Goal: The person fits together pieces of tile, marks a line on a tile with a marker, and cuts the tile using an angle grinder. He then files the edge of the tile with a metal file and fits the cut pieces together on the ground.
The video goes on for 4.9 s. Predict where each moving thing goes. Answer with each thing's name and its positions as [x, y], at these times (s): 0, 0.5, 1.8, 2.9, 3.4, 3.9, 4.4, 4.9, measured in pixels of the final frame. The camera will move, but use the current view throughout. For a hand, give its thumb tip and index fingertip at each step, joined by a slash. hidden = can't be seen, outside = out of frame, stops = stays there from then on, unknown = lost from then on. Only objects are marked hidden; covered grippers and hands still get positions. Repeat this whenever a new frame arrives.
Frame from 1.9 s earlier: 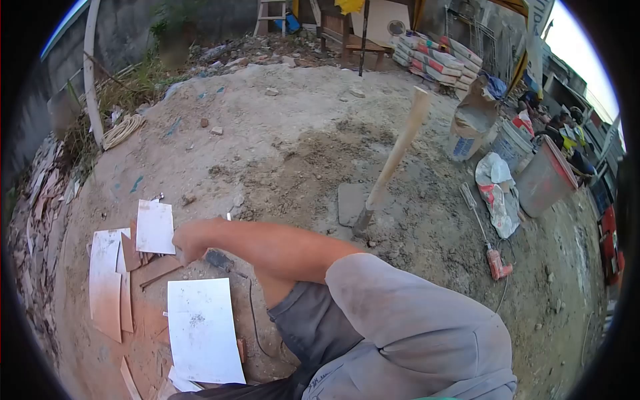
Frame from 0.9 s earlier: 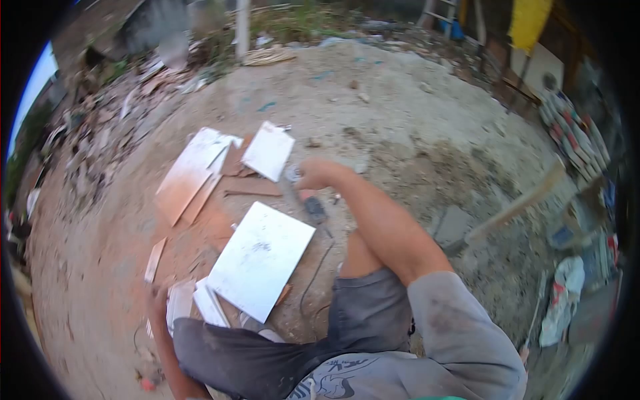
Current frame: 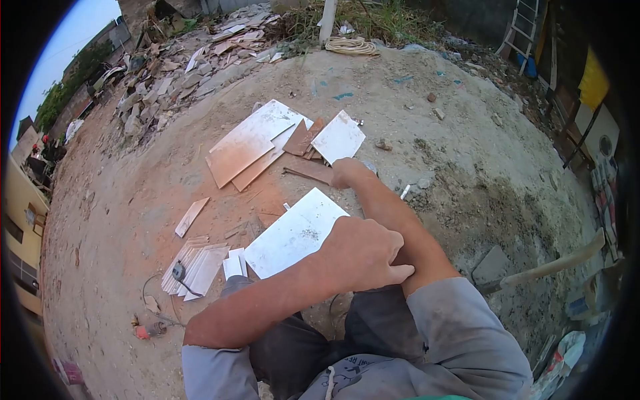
left hand: [403, 272]/[375, 263] [398, 263]/[373, 256] [398, 282]/[373, 275] [398, 284]/[369, 277] [393, 275]/[362, 269] [388, 275]/[367, 269] [396, 280]/[371, 274] [399, 278]/[384, 267]

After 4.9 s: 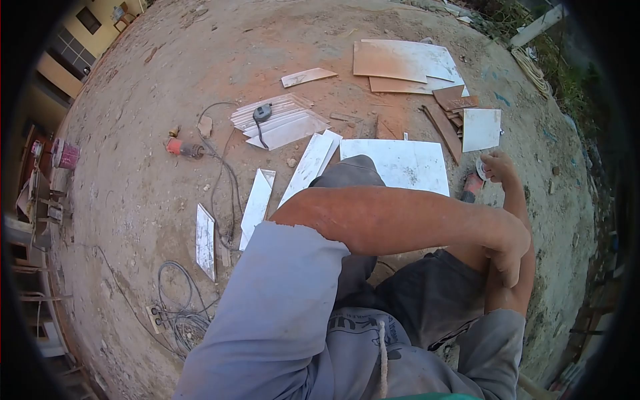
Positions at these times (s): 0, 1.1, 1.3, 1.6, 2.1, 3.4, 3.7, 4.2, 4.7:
white rectangular tile: [400, 168] [400, 168] [400, 168] [400, 168] [400, 168] [400, 168] [400, 168] [400, 168] [400, 181]
left hand: [500, 281]/[491, 261] [501, 269]/[494, 248] [503, 257]/[493, 239] [504, 277]/[494, 255] [502, 290]/[489, 267] [495, 276]/[488, 250] [499, 277]/[488, 250] [451, 101]/[421, 99] [403, 103]/[386, 104]
right hand: [482, 155]/[485, 162] [479, 156]/[484, 162] [480, 156]/[485, 163] [478, 154]/[485, 159] [480, 158]/[487, 163] [481, 158]/[488, 164] [482, 158]/[488, 164] [472, 150]/[479, 155] [418, 209]/[420, 219]

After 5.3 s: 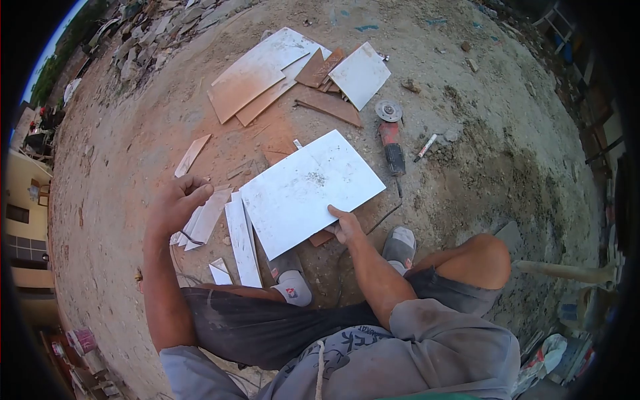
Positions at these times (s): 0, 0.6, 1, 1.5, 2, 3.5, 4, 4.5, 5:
white rectangular tile: [311, 192] [318, 112] [372, 44] [387, 52] [389, 60] stops
large dusty notched tile: [255, 76] [255, 76] [255, 76] [255, 76] [255, 76] [257, 143] [304, 166] [304, 163] [312, 172]
left hand: [211, 189]/[207, 192] [182, 186]/[182, 191] [192, 191]/[190, 196] [227, 171]/[223, 177] [218, 132]/[217, 139] [265, 181]/[274, 190] [247, 204]/[250, 208] [281, 203]/[278, 201] [286, 211]/[286, 214]
right hand: [328, 206]/[326, 203] [345, 119]/[343, 114] [382, 47]/[384, 47] [387, 54]/[383, 56] [266, 150]/[275, 133] [291, 132]/[288, 139] [341, 156]/[340, 166] [351, 152]/[362, 163] [343, 154]/[356, 163]

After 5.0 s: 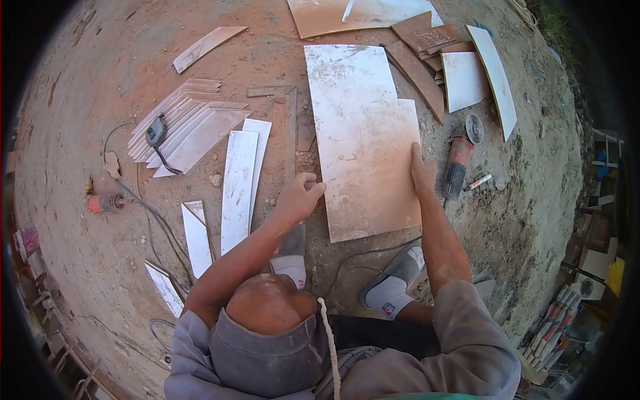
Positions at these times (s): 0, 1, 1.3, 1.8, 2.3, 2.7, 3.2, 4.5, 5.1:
long white tile strip with brown stain: [237, 195] [237, 195] [240, 186] [225, 202] [258, 185] [328, 137] [344, 126] [325, 139] [244, 144]
left hand: [325, 187]/[316, 183] [262, 185]/[238, 163] [256, 204]/[220, 177] [237, 193]/[203, 164] [308, 210]/[330, 181] [302, 150]/[275, 121] [318, 113]/[307, 101] [314, 147]/[311, 147] [229, 136]/[233, 141]
right hand: [414, 145]/[414, 158] [407, 192]/[425, 184] [396, 189]/[413, 179] [354, 194]/[372, 173] [341, 218]/[336, 174] [343, 215]/[374, 191] [340, 198]/[373, 184] [311, 218]/[347, 195] [272, 214]/[283, 192]

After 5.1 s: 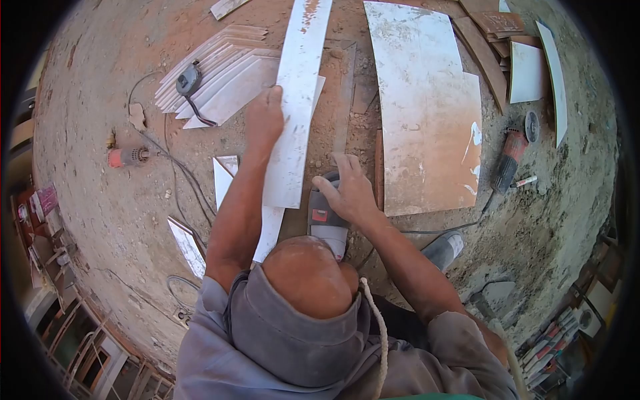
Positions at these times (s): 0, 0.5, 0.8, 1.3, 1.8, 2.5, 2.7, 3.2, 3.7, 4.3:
long white tile strip with brown stain: [293, 98] [285, 95] [279, 93] [275, 89] [285, 89] stops
long white tile strip: [270, 225] [270, 225] [270, 225] [270, 225] [270, 225] [270, 225] [285, 162] [334, 195] [406, 88] [404, 90]
metal try square: [346, 85] [346, 85] [341, 84] [351, 61] [278, 59] outside stops
left hand: [278, 87]/[281, 94] [267, 93]/[265, 103] [260, 95]/[257, 106] [257, 89]/[258, 101] [266, 91]/[257, 91] [293, 204]/[269, 175] [286, 209]/[262, 177] [283, 236]/[300, 209] [375, 104]/[357, 78] [386, 99]/[377, 80]
right hand: [320, 180]/[334, 156] [334, 147]/[353, 147] [322, 144]/[340, 143] [361, 131]/[371, 137] [298, 97]/[305, 96] [324, 175]/[332, 166] [339, 185]/[344, 179] [375, 207]/[367, 160] [386, 159]/[425, 143] [383, 147]/[421, 135]

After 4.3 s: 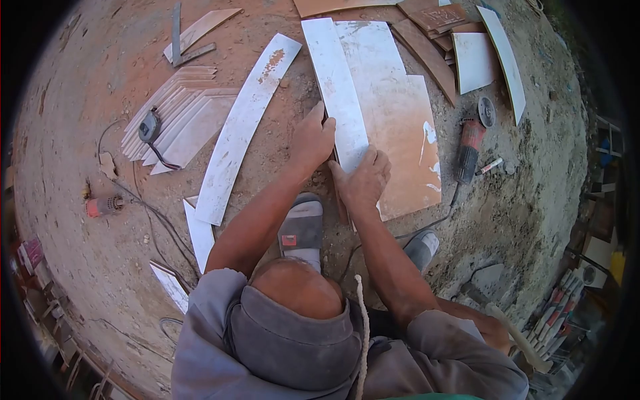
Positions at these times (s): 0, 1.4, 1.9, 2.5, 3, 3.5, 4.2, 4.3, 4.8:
long white tile strip: [343, 108] [345, 118] [349, 126] [353, 137] [347, 117] stops
left hand: [331, 119]/[321, 101] [309, 38]/[306, 28] unknown
right hand: [336, 165]/[372, 146] [348, 225]/[382, 203] unknown

